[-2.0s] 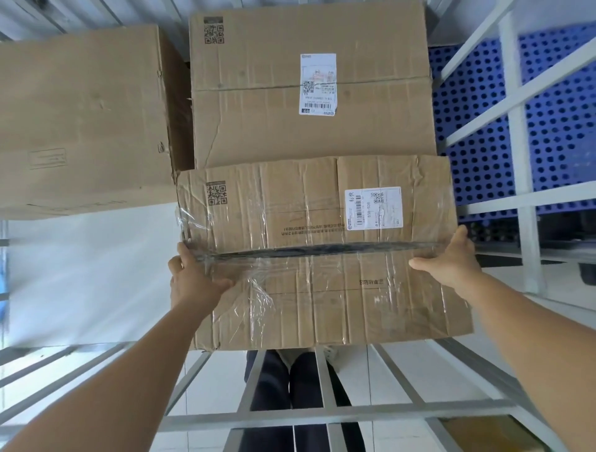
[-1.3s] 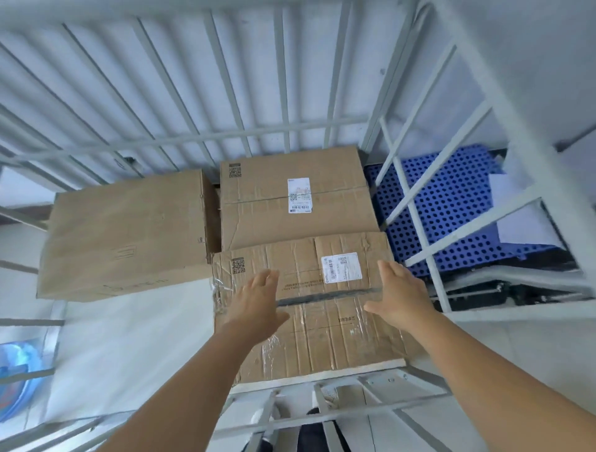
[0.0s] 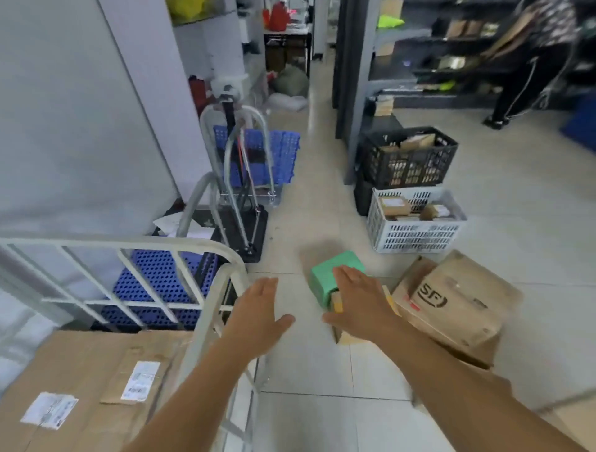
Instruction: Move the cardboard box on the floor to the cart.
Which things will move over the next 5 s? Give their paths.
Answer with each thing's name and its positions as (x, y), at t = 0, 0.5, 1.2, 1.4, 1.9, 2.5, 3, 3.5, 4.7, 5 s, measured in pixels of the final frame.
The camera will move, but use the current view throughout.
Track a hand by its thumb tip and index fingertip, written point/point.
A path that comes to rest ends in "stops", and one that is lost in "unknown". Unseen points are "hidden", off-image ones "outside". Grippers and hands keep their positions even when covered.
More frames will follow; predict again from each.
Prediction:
left hand: (294, 307)/(274, 269) (486, 411)/(457, 350) outside outside outside outside outside outside (594, 368)/(548, 304) (538, 361)/(456, 277)
right hand: (320, 309)/(333, 261) (537, 444)/(561, 389) outside outside outside outside outside outside outside outside

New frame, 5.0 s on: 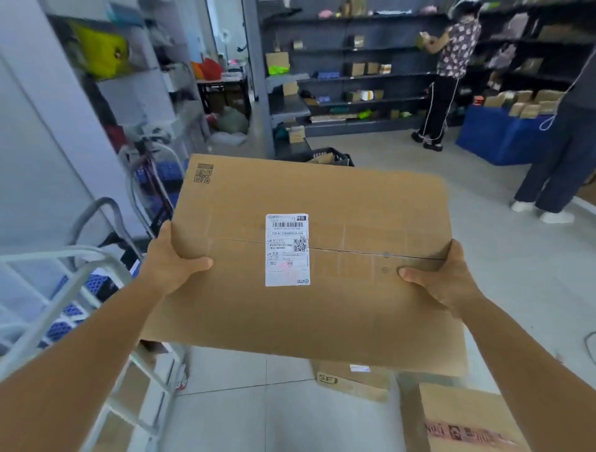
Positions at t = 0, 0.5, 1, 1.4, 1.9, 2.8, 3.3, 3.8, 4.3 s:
large plain cardboard box with shipping label: (309, 259) (143, 262) outside outside hidden outside outside outside outside
left hand: (211, 259)/(171, 221) outside unknown
right hand: (397, 270)/(434, 247) (253, 237)/(282, 199) outside/(28, 209) outside outside outside outside outside outside

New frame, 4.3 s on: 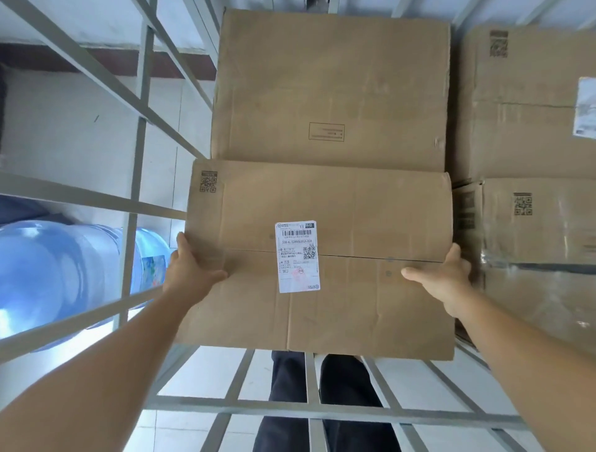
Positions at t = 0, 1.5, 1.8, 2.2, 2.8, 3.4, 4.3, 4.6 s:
large plain cardboard box with shipping label: (319, 259) (342, 276) (342, 276) (342, 276) (342, 276) hidden hidden hidden
left hand: (225, 274)/(186, 237) (343, 276)/(325, 193) (522, 332)/(536, 195) unknown
right hand: (404, 269)/(456, 245) (476, 293)/(530, 211) outside unknown

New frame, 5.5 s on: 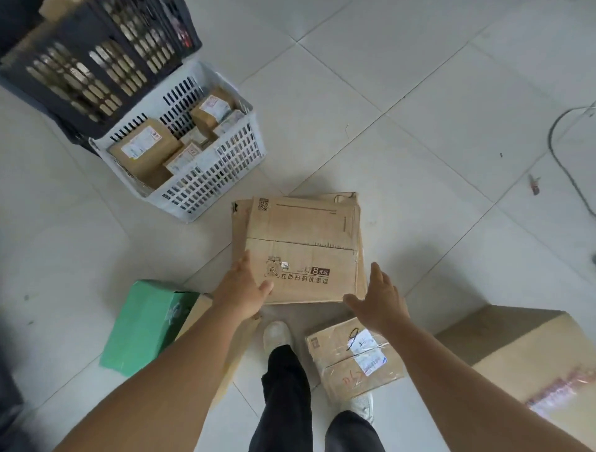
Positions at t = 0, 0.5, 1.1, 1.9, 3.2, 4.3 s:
small SF cardboard box with black print: (303, 248) (301, 246) (424, 229) (444, 254) (442, 261) (442, 261)
induction cooker box with red stripe: (359, 261) (359, 261) (359, 261) (359, 261) (301, 244) (299, 217)
left hand: (272, 278)/(248, 244) (273, 265)/(246, 238) (388, 239)/(364, 201) (414, 262)/(410, 232) (261, 267)/(239, 248) (248, 258)/(225, 244)
right hand: (345, 294)/(375, 259) (333, 279)/(362, 254) (455, 271)/(484, 258) (465, 292)/(496, 280) (336, 260)/(360, 233) (351, 231)/(384, 189)

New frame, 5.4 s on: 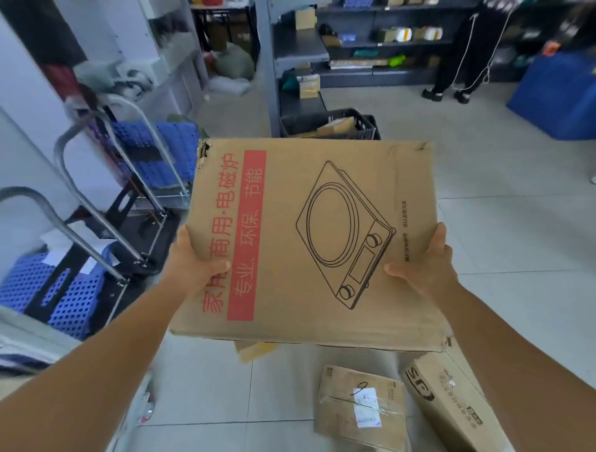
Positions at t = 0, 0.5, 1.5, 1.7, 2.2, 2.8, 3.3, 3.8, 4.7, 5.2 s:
induction cooker box with red stripe: (312, 242) (174, 262) hidden hidden hidden hidden outside outside outside outside
left hand: (227, 265)/(203, 237) (42, 307)/outside unknown
right hand: (385, 264)/(437, 221) (301, 252)/(354, 190) outside unknown

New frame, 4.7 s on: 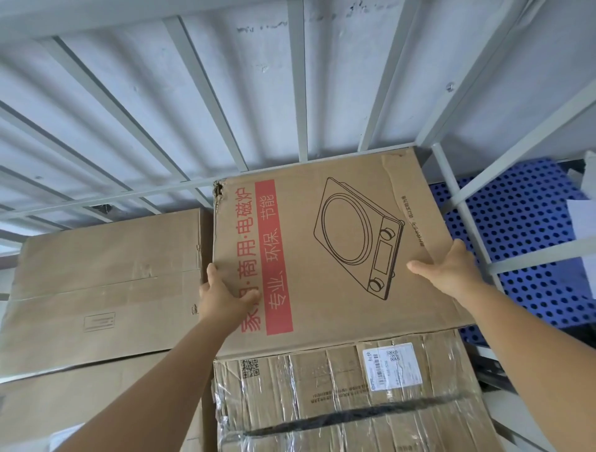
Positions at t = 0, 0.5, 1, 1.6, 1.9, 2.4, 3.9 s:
induction cooker box with red stripe: (333, 252) (321, 256) (132, 320) outside outside outside hidden
left hand: (256, 292)/(213, 262) (251, 304)/(207, 275) (91, 377)/(36, 352) outside outside outside unknown
right hand: (405, 266)/(450, 244) (402, 286)/(449, 244) (289, 323)/(327, 260) (128, 345)/(176, 280) (109, 345)/(161, 290) (106, 342)/(151, 290) unknown

